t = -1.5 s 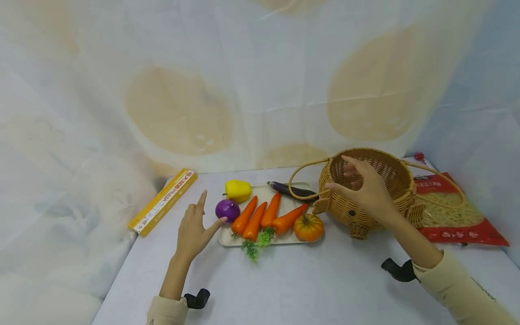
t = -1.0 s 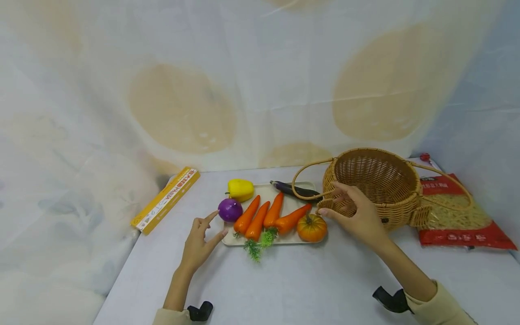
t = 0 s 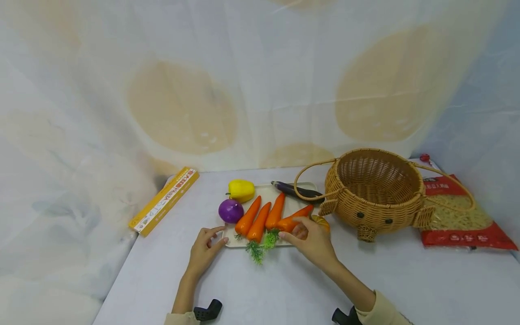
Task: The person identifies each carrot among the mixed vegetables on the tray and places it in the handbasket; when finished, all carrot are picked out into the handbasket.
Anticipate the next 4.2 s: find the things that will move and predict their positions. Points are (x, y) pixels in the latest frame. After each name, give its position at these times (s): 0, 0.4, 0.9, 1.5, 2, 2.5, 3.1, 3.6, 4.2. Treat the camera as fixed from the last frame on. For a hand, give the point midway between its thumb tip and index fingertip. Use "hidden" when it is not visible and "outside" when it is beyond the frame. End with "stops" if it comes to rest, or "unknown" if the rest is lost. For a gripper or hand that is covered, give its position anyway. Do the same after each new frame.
orange carrot with green leaves: (294, 218) (294, 218) (294, 221) (295, 220) (294, 219) (293, 218) (288, 215) (285, 216) (287, 205)
right hand: (285, 229) (285, 231) (287, 235) (286, 231) (285, 229) (287, 226) (285, 227) (288, 228) (302, 215)

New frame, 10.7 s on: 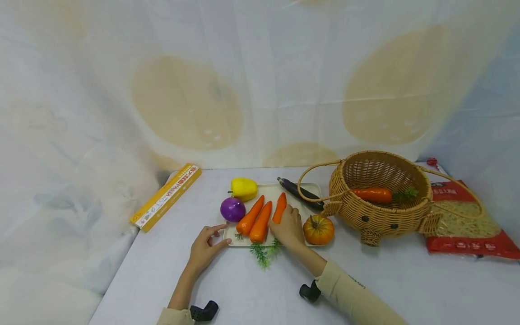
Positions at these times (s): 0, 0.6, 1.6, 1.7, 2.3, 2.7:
orange carrot with green leaves: (279, 209) (278, 206) (296, 206) (300, 206) (321, 201) (339, 191)
right hand: (279, 214) (279, 211) (303, 210) (307, 210) (330, 205) (350, 194)

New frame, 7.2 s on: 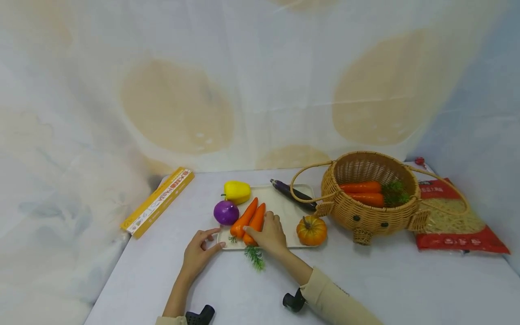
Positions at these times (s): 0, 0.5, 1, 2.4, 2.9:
orange carrot with green leaves: (255, 223) (256, 222) (261, 220) (297, 205) (346, 184)
right hand: (256, 222) (257, 224) (260, 222) (303, 208) (351, 186)

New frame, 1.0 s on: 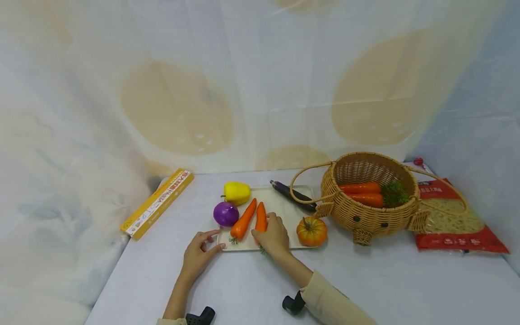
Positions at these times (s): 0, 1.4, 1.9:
orange carrot with green leaves: (261, 221) (298, 205) (346, 184)
right hand: (260, 223) (304, 208) (351, 186)

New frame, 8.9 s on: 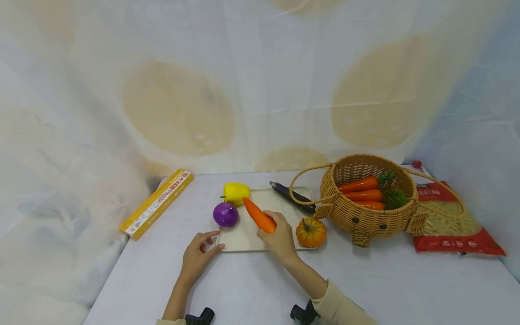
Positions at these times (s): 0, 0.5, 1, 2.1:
orange carrot with short stem: (261, 218) (265, 219) (279, 222) (346, 190)
right hand: (262, 221) (267, 222) (282, 224) (351, 192)

